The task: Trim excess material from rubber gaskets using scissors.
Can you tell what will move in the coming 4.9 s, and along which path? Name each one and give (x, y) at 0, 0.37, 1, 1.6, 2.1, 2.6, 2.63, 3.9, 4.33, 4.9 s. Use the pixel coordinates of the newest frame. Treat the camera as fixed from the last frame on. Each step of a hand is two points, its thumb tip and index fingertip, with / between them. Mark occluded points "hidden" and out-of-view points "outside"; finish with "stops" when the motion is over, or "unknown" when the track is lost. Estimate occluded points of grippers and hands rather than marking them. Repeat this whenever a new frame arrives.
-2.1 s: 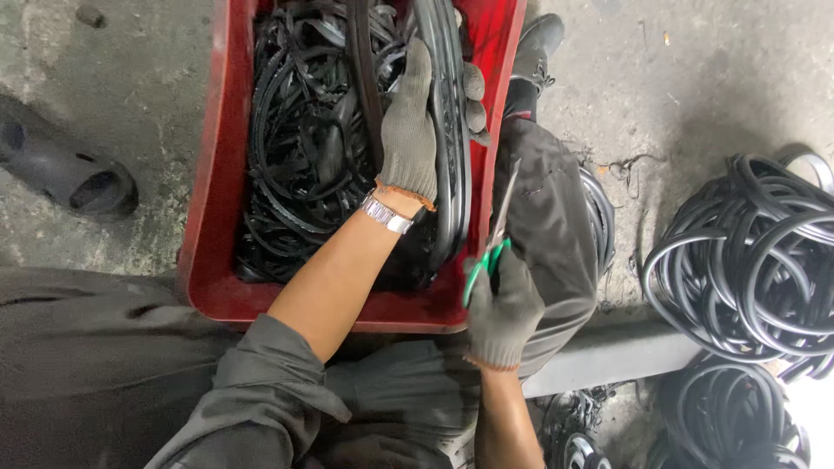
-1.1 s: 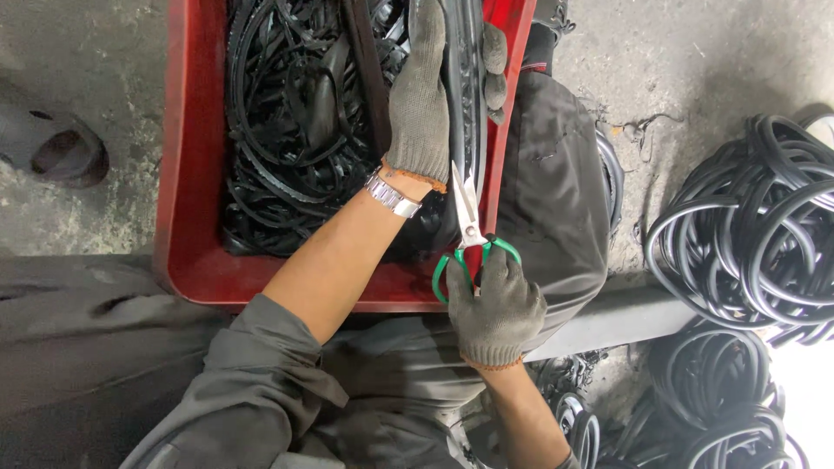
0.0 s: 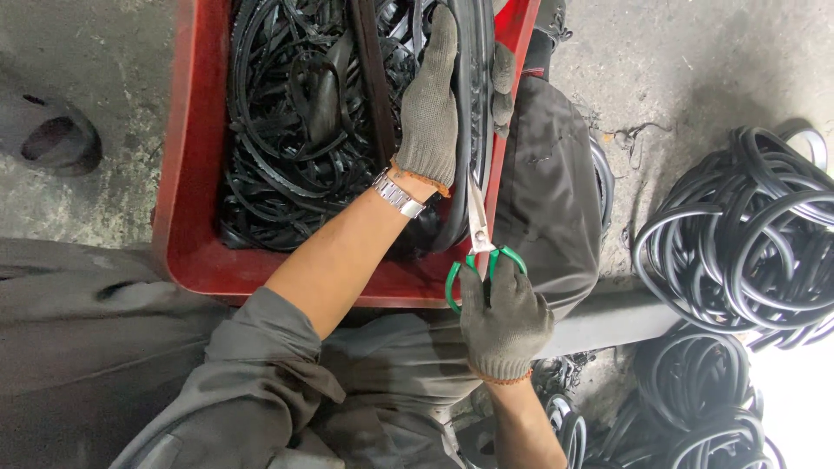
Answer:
green-handled scissors: (480, 238) (482, 235) (491, 207) (461, 245) (486, 234) (490, 274) (490, 272) (486, 245) (490, 219) (524, 197)
black rubber gasket ring: (476, 94) (476, 93) (485, 77) (437, 91) (438, 96) (492, 114) (492, 115) (486, 114) stops
left hand: (439, 16)/(500, 69) (441, 11)/(502, 73) (454, 40)/(514, 16) (395, 6)/(464, 47) outside/(460, 52) (461, 37)/(508, 77) (460, 41)/(506, 75) (454, 57)/(501, 74) (457, 56)/(499, 77) (453, 52)/(503, 67)
right hand: (461, 265)/(499, 253) (463, 264)/(500, 250) (473, 238)/(505, 237) (465, 269)/(460, 252) (461, 272)/(477, 245) (479, 306)/(511, 286) (478, 305)/(511, 285) (469, 276)/(499, 273) (474, 250)/(504, 243) (520, 226)/(525, 212)

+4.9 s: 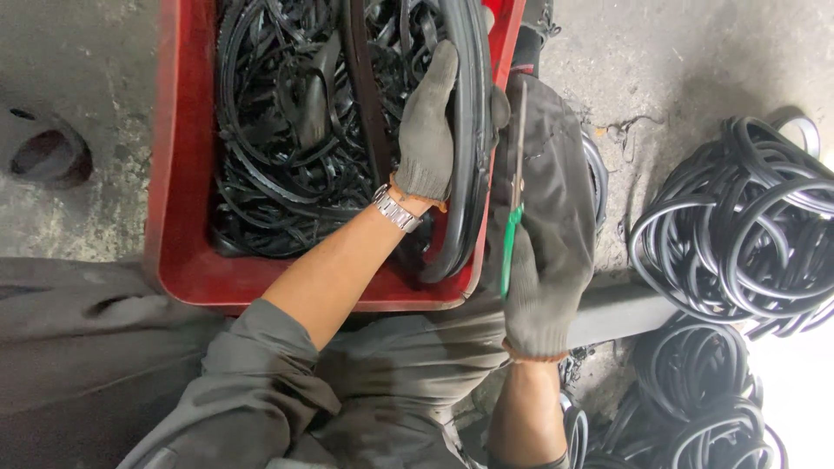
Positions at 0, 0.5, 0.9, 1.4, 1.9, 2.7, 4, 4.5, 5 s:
green-handled scissors: (517, 195) (467, 233) (481, 216) (454, 247) (453, 237) (456, 213) (475, 235) (491, 221) (488, 220)
black rubber gasket ring: (472, 111) (440, 91) (463, 67) (454, 83) (451, 89) (445, 89) (456, 103) (460, 108) (464, 117)
left hand: (442, 50)/(493, 65) outside outside/(494, 21) outside/(471, 34) outside/(473, 41) outside/(466, 53) (393, 40)/(473, 46) (408, 53)/(474, 48) (369, 1)/outside
right hand: (514, 225)/(518, 210) (437, 276)/(450, 252) (458, 246)/(479, 228) (437, 272)/(465, 258) (435, 263)/(463, 257) (441, 244)/(470, 238) (454, 274)/(498, 253) (477, 259)/(513, 238) (481, 254)/(496, 237)

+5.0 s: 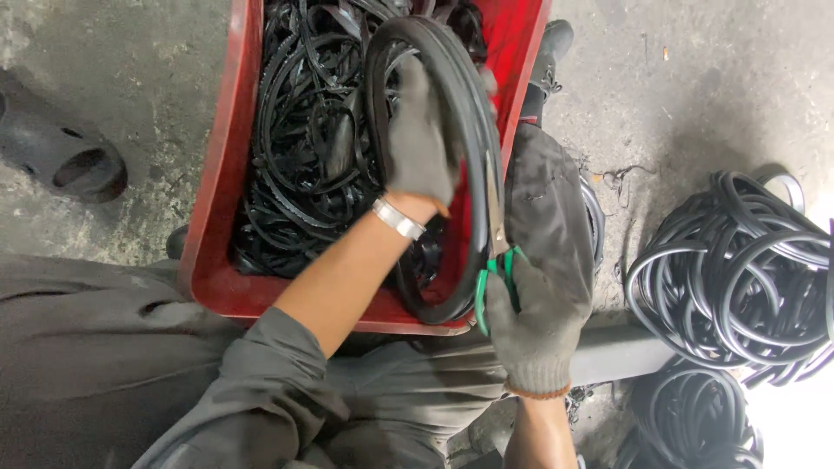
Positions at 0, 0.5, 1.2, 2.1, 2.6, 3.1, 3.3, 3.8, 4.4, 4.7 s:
green-handled scissors: (498, 242) (512, 285) (504, 245) (510, 259) (496, 270) (470, 272) (479, 262) (478, 266) (468, 255) (483, 256)
black rubber gasket ring: (478, 150) (501, 111) (499, 134) (486, 137) (484, 140) (449, 100) (433, 83) (479, 125) (471, 138) (474, 142)
left hand: (402, 51)/(467, 51) (442, 37)/(518, 8) (466, 112)/(519, 140) (454, 107)/(522, 102) (417, 38)/(479, 49) unknown
right hand: (491, 273)/(505, 258) (490, 309)/(518, 292) (486, 272)/(519, 261) (501, 287)/(515, 268) (459, 299)/(474, 289) (441, 299)/(459, 296) (468, 300)/(489, 281) (459, 294)/(497, 276) (450, 280)/(489, 268) (460, 281)/(485, 272)

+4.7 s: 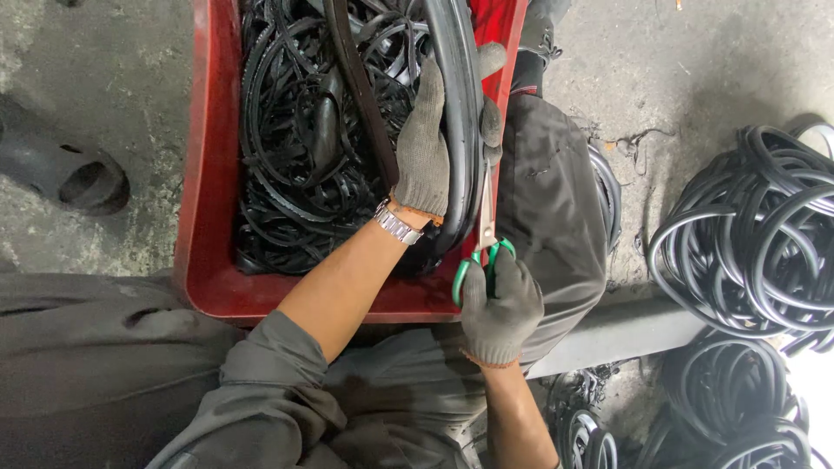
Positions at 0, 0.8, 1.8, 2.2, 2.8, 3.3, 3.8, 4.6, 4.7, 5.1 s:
green-handled scissors: (487, 234) (479, 227) (473, 254) (468, 284) (461, 223) (459, 228) (459, 232) (435, 221) (433, 221) (446, 206)
black rubber gasket ring: (464, 115) (463, 101) (448, 115) (452, 126) (436, 97) (416, 101) (444, 62) (419, 68) (417, 71) (428, 74)
left hand: (427, 69)/(501, 64) (430, 89)/(500, 90) (423, 91)/(446, 74) (433, 99)/(444, 71) (419, 140)/(442, 125) (396, 31)/(423, 25) (437, 23)/outside (408, 52)/(403, 12) (402, 56)/(398, 16) (416, 105)/(414, 67)
right hand: (466, 262)/(491, 251) (467, 257)/(495, 241) (472, 285)/(475, 264) (467, 313)/(477, 289) (457, 254)/(469, 231) (464, 255)/(464, 235) (462, 264)/(461, 242) (432, 254)/(445, 230) (431, 254)/(443, 232) (444, 238)/(451, 222)

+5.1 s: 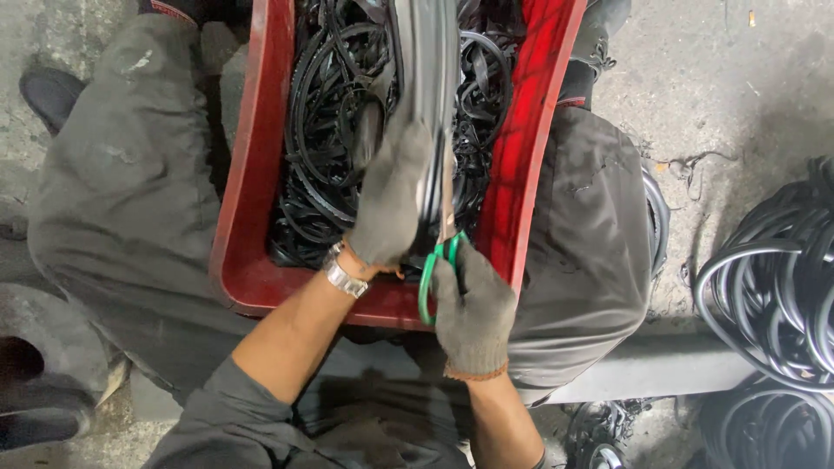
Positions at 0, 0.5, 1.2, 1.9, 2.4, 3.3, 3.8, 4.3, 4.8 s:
green-handled scissors: (447, 227) (471, 225) (461, 253) (429, 228) (440, 229) (465, 230) (445, 255) (444, 246) (492, 199)
black rubber gasket ring: (433, 98) (456, 127) (459, 83) (419, 80) (430, 87) (437, 103) (439, 99) (429, 100) (474, 107)
left hand: (413, 129)/(424, 88) (413, 157)/(417, 97) (455, 74)/(450, 12) (391, 19)/outside (406, 49)/(404, 7) (438, 152)/(425, 87) (421, 89)/(440, 73) (413, 99)/(421, 72) (456, 188)/(455, 139)
right hand: (441, 259)/(451, 243) (469, 250)/(471, 233) (461, 283)/(458, 263) (419, 259)/(445, 236) (431, 261)/(446, 240) (463, 262)/(465, 244) (438, 285)/(458, 259) (439, 279)/(453, 260) (484, 231)/(493, 213)

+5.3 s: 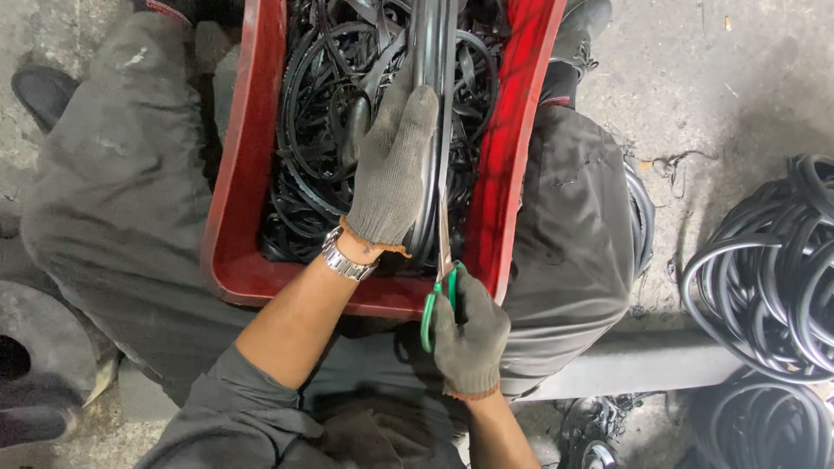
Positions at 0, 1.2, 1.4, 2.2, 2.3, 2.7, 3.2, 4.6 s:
green-handled scissors: (444, 261) (474, 194) (477, 209) (453, 255) (454, 254) (453, 237) (461, 206) (469, 230)
black rubber gasket ring: (438, 98) (432, 126) (431, 131) (478, 94) (481, 97) (463, 93) (450, 92) (467, 65)
left hand: (425, 103)/(423, 62) (407, 59)/(430, 28) (445, 7)/outside (471, 85)/(463, 36) (469, 87)/(463, 37) (453, 105)/(441, 54) (441, 135)/(433, 84) (465, 78)/(460, 43)
right hand: (444, 293)/(456, 269) (477, 221)/(482, 209) (477, 238)/(474, 227) (448, 286)/(464, 263) (446, 285)/(463, 261) (442, 268)/(459, 250) (450, 239)/(461, 228) (467, 259)/(464, 242)

